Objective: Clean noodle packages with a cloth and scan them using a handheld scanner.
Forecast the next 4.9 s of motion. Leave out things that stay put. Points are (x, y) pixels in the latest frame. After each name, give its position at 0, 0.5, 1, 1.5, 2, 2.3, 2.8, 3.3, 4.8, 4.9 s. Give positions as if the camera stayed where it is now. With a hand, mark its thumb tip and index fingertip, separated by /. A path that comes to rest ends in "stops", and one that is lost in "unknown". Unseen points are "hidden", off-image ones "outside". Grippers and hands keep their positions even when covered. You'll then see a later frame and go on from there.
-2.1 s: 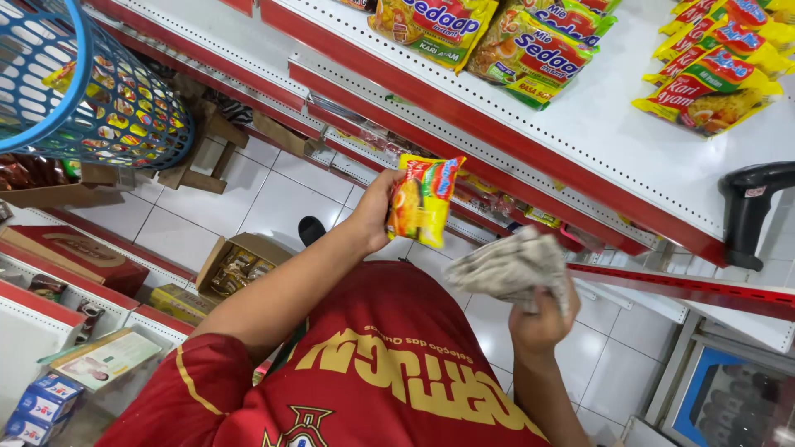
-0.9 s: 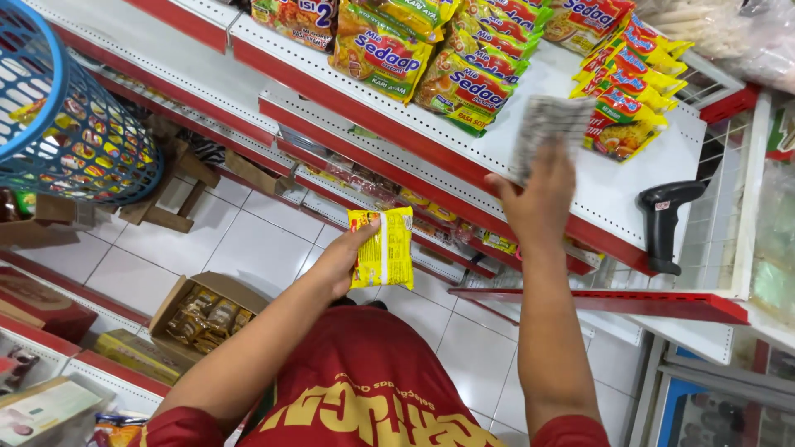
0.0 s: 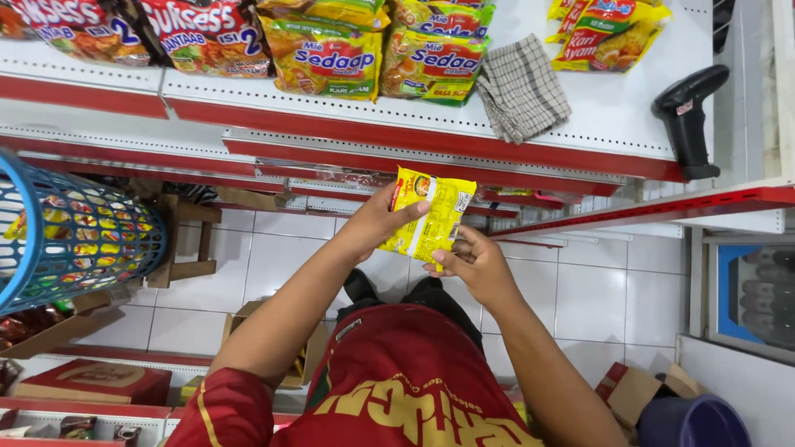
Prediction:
black handheld barcode scanner: (684, 114) (709, 87) (620, 208) (610, 234) (725, 95) outside outside outside hidden hidden
yellow Indomie noodle packet: (427, 216) (477, 223) (488, 212) (487, 211) (551, 217) (597, 167) (661, 39) (636, 36) (576, 89) hidden
left hand: (426, 204)/(429, 193) (468, 190)/(463, 189) (474, 179)/(474, 183) (472, 179)/(470, 180) (527, 199)/(532, 193) (576, 150)/(574, 149) (610, 68)/(598, 14) (598, 53)/(581, 34) (306, 415)/(297, 415) (284, 424)/(276, 425)
right hand: (436, 252)/(433, 227) (697, 110)/(775, 71) (630, 238)/(625, 215) (599, 258)/(594, 233) (679, 121)/(720, 116) (660, 204)/(692, 132) (668, 59)/(688, 32) (637, 47)/(679, 11) (358, 290)/(366, 286) (338, 293)/(345, 288)

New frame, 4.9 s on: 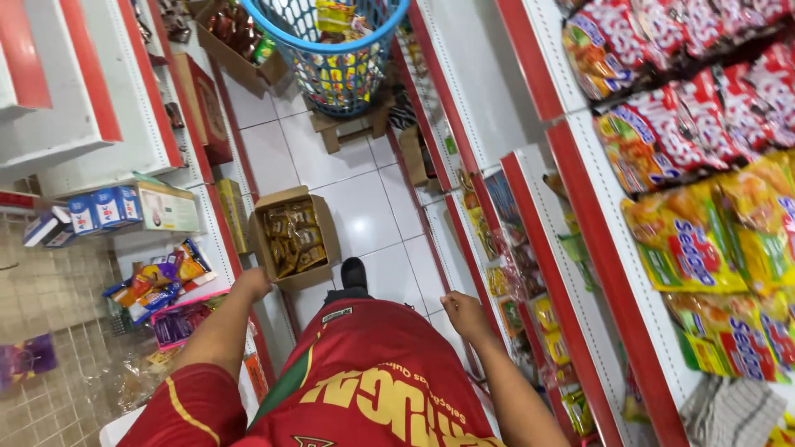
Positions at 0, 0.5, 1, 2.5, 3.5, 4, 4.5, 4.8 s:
yellow Indomie noodle packet: hidden outside outside (270, 50) (380, 33) (423, 75) (496, 130) (523, 206)
left hand: (273, 287)/(268, 279) (323, 228)/(321, 228) (303, 66)/(295, 60) (300, 75)/(291, 84) (350, 37)/(374, 50) (403, 90)/(412, 97) (458, 144)/(472, 143) (485, 205)/(491, 207)
right hand: (442, 297)/(444, 299) (385, 170)/(389, 173) (328, 40)/(328, 15) (323, 99)/(329, 101) (421, 73)/(414, 76) (449, 116)/(444, 120) (505, 185)/(493, 188) (552, 251)/(548, 254)

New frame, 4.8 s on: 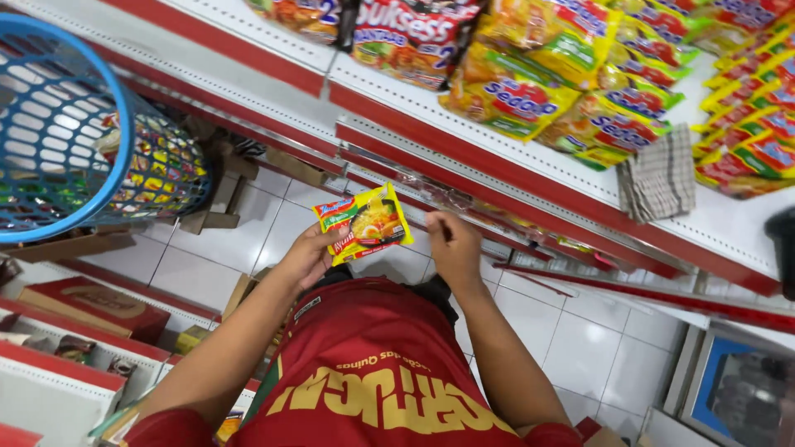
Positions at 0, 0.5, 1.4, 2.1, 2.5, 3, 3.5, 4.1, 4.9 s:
checked grey cloth: (658, 175) (672, 165) (519, 242) (567, 246) (509, 279) (682, 186) (635, 162) stops
black handheld barcode scanner: (784, 242) (784, 242) (784, 242) (784, 242) (784, 242) (784, 242) (784, 242) (784, 242) outside
yellow Indomie noodle packet: (363, 223) (501, 254) (502, 284) (487, 256) (508, 246) (522, 270) (533, 254) (513, 241) (536, 262)
left hand: (346, 230)/(356, 219) (483, 262)/(483, 244) (476, 262)/(500, 257) (462, 243)/(490, 251) (500, 248)/(538, 242) (485, 243)/(528, 240) (485, 246)/(515, 223) (461, 232)/(482, 221) (518, 265)/(507, 238)
right hand: (430, 217)/(431, 217) (639, 215)/(667, 188) (539, 262)/(544, 233) (565, 283)/(573, 249) (529, 318)/(530, 297) (695, 230)/(702, 205) (541, 289)/(524, 277) (515, 285)/(506, 280) (781, 238)/outside

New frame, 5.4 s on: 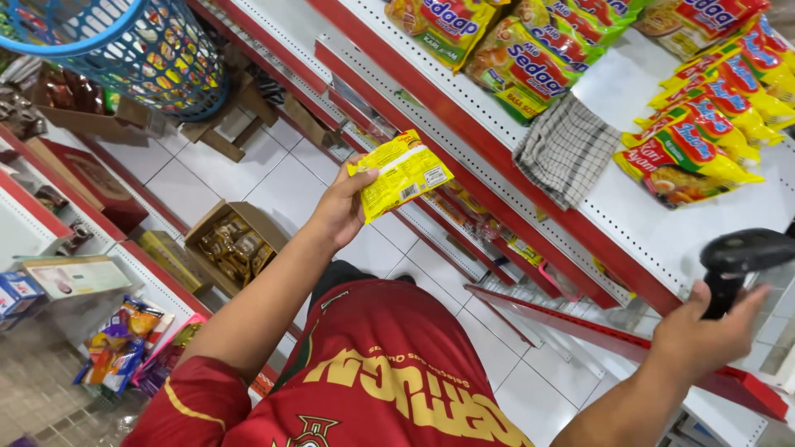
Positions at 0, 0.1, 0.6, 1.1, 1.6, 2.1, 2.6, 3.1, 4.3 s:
black handheld barcode scanner: (735, 264) (728, 285) (429, 252) (556, 246) (731, 258) (730, 243) (742, 270) stops
yellow Indomie noodle packet: (400, 175) (394, 173) (380, 165) (377, 175) (413, 208) (466, 256) (715, 278) (745, 234) (659, 222)
left hand: (374, 172)/(372, 157) (368, 170)/(365, 154) (365, 170)/(359, 146) (362, 176)/(379, 163) (398, 208)/(417, 195) (442, 255)/(455, 244) (609, 321)/(624, 247) (667, 223)/(681, 183) (511, 265)/(521, 249)
right hand: (692, 292)/(753, 287) (681, 289)/(752, 288) (424, 277)/(426, 257) (522, 261)/(540, 248) (685, 281)/(742, 284) (692, 260)/(759, 258) (614, 308)/(667, 275) (701, 248)/(748, 238) (470, 267)/(470, 257)

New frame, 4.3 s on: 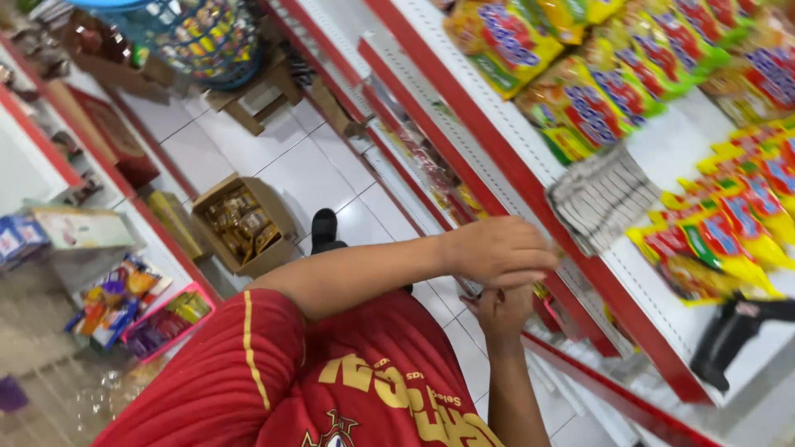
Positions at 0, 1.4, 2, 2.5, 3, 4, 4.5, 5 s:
yellow Indomie noodle packet: hidden (181, 46) (181, 46) (185, 43) outside (145, 75) (228, 156) (346, 183)
left hand: (541, 280)/(553, 267) (90, 1)/(91, 1) (118, 25)/(116, 28) (114, 15)/(110, 22) outside (143, 80)/(187, 96) (211, 142)/(250, 156) (320, 149)/(353, 176)
right hand: (495, 276)/(496, 266) (151, 12)/(161, 11) (197, 65)/(215, 64) (199, 68)/(209, 70) outside (211, 71)/(216, 83) (291, 142)/(291, 155) (394, 197)/(397, 191)

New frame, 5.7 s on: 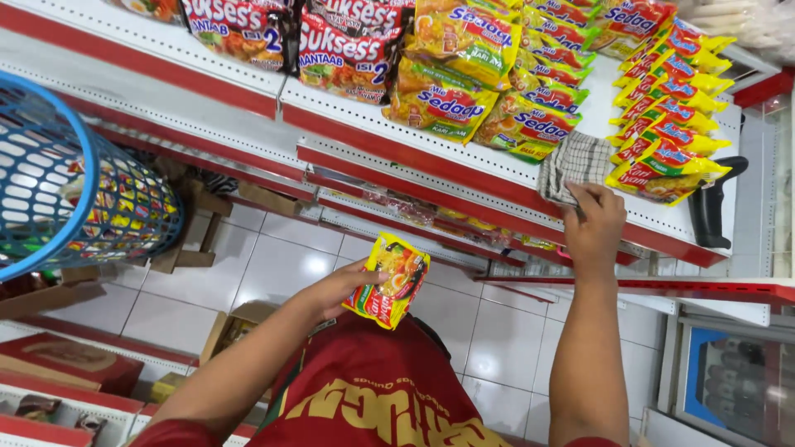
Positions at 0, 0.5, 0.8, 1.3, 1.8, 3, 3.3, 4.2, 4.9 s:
checked grey cloth: (576, 168) (635, 211) (527, 255) (454, 282) (515, 243) (579, 164) stops
black handheld barcode scanner: (711, 202) (711, 202) (711, 202) (711, 202) (711, 202) (711, 202) (711, 202) (711, 202) (701, 189)
yellow Indomie noodle packet: (388, 281) (407, 282) (427, 281) (420, 250) (459, 270) (445, 255) (446, 248) (508, 257) (488, 246)
left hand: (387, 277)/(403, 266) (404, 275)/(418, 264) (410, 262)/(431, 262) (417, 259)/(432, 253) (444, 247)/(459, 243) (429, 252)/(429, 233) (418, 251)/(434, 230) (493, 263)/(484, 241) (480, 251)/(467, 233)
right hand: (559, 207)/(573, 186) (689, 231)/(677, 197) (563, 262)/(534, 230) (468, 312)/(447, 291) (513, 264)/(516, 235) (499, 267)/(500, 244) (478, 273)/(479, 257) (557, 272)/(557, 268) (683, 219)/(722, 206)

